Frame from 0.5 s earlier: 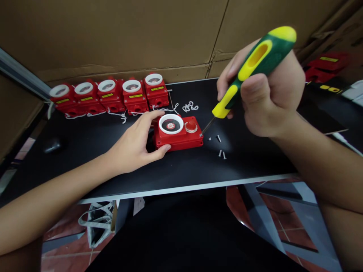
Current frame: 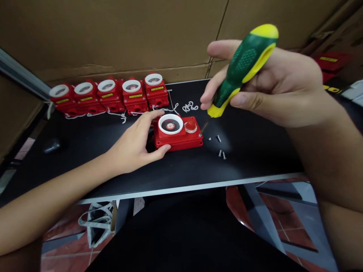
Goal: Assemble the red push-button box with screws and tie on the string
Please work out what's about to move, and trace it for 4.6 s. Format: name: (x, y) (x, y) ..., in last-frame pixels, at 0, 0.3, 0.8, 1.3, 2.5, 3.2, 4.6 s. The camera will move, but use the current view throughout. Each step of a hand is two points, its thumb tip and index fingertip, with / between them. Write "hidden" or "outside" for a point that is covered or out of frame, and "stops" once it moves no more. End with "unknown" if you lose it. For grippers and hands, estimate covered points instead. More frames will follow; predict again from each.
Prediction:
green and yellow screwdriver: (239, 74) (242, 76) (245, 76) (237, 82) (238, 76) (244, 79) (239, 81)
right hand: (226, 106)/(207, 58) (223, 108)/(210, 83) (209, 126)/(215, 100) (219, 128)/(216, 100) (214, 112)/(209, 95) (216, 111)/(216, 101) (213, 125)/(217, 96)

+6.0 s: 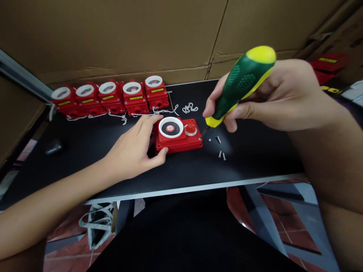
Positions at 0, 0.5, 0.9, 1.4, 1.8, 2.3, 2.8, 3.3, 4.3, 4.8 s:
green and yellow screwdriver: (237, 88) (233, 85) (237, 85) (235, 88) (234, 89) (234, 87) (237, 88) (275, 79) (226, 127) (221, 123)
right hand: (221, 121)/(218, 98) (206, 126)/(215, 92) (218, 118)/(217, 96) (204, 132)/(223, 97) (200, 130)/(241, 93) (196, 126)/(236, 93) (208, 123)/(218, 99) (223, 99)/(247, 103) (221, 143)/(229, 137) (216, 136)/(216, 128)

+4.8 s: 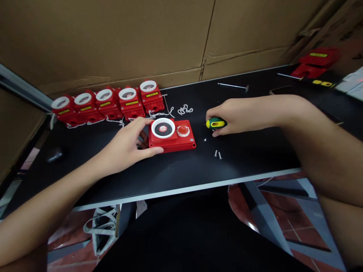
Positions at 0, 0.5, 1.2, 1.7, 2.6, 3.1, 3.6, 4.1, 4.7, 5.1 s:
red push-button box: (172, 135) (172, 136) (176, 139) (177, 141) stops
green and yellow screwdriver: (216, 123) (209, 112) (210, 117) (210, 123) (232, 86) (245, 74) (242, 78) (235, 97) (238, 83) (242, 81)
left hand: (165, 149)/(158, 128) (166, 151)/(157, 131) (168, 152)/(163, 128) (169, 155)/(164, 130) (169, 155)/(164, 131) (168, 154)/(164, 133) stops
right hand: (212, 136)/(212, 128) (205, 122)/(205, 122) (200, 125)/(197, 128) (205, 127)/(200, 132) (195, 98)/(214, 95) (213, 67)/(227, 89) (209, 75)/(222, 92) (198, 124)/(212, 109) (205, 101)/(220, 93) (211, 91)/(227, 90)

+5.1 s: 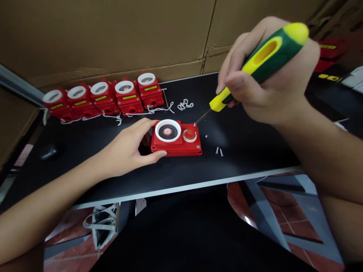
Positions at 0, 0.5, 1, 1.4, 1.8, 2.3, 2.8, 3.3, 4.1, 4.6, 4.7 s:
green and yellow screwdriver: (252, 70) (234, 62) (227, 53) (226, 56) (226, 62) (230, 57) (216, 61) (230, 63) (219, 72) (211, 65) (214, 62)
right hand: (217, 81)/(233, 82) (207, 108)/(206, 70) (210, 86)/(201, 62) (211, 92)/(210, 50) (205, 109)/(215, 77) (203, 81)/(205, 53) (202, 104)/(209, 74) (210, 93)/(202, 67) (195, 114)/(197, 87) (196, 111)/(198, 81) (191, 112)/(203, 82)

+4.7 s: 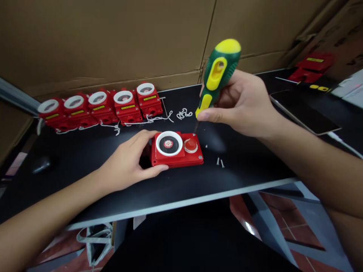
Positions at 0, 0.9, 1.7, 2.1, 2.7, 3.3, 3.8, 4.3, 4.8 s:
red push-button box: (177, 149) (173, 148) (167, 151) (168, 141) (171, 137) (171, 138) stops
green and yellow screwdriver: (216, 80) (205, 89) (204, 105) (192, 96) (195, 79) (205, 71) (214, 72) (214, 75) (212, 71)
left hand: (167, 166)/(160, 137) (156, 164)/(154, 136) (148, 161)/(148, 136) (150, 152)/(149, 130) (158, 150)/(157, 128) (157, 153)/(158, 126) stops
right hand: (193, 128)/(204, 97) (205, 103)/(181, 93) (197, 114)/(183, 103) (186, 115)/(186, 110) (180, 108)/(190, 93) (194, 97)/(184, 88) (185, 107)/(195, 96) (190, 107)/(189, 100) (193, 98)/(189, 90)

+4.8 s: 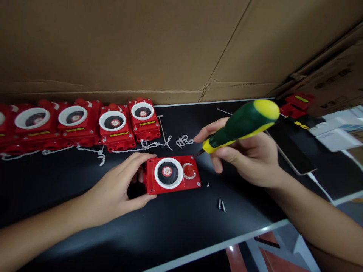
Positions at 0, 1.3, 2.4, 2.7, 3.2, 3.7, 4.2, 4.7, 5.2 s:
red push-button box: (173, 175) (173, 176) (174, 176) (177, 174) (177, 176) (178, 178) (178, 178) (178, 180) (171, 180)
green and yellow screwdriver: (238, 128) (241, 133) (246, 131) (209, 99) (215, 105) (242, 127) (243, 132) (243, 136) (221, 151)
left hand: (154, 190)/(157, 159) (154, 192)/(158, 162) (154, 192)/(159, 160) (156, 193)/(156, 167) (152, 188)/(159, 166) (151, 187)/(162, 167) (150, 186)/(161, 166) (150, 187)/(162, 167) (149, 205)/(152, 164)
right hand: (211, 152)/(205, 136) (220, 154)/(206, 140) (209, 160)/(217, 146) (201, 158)/(237, 159) (214, 149)/(207, 108) (213, 148)/(209, 139) (204, 155)/(217, 145) (206, 159)/(218, 139) (207, 155)/(210, 165)

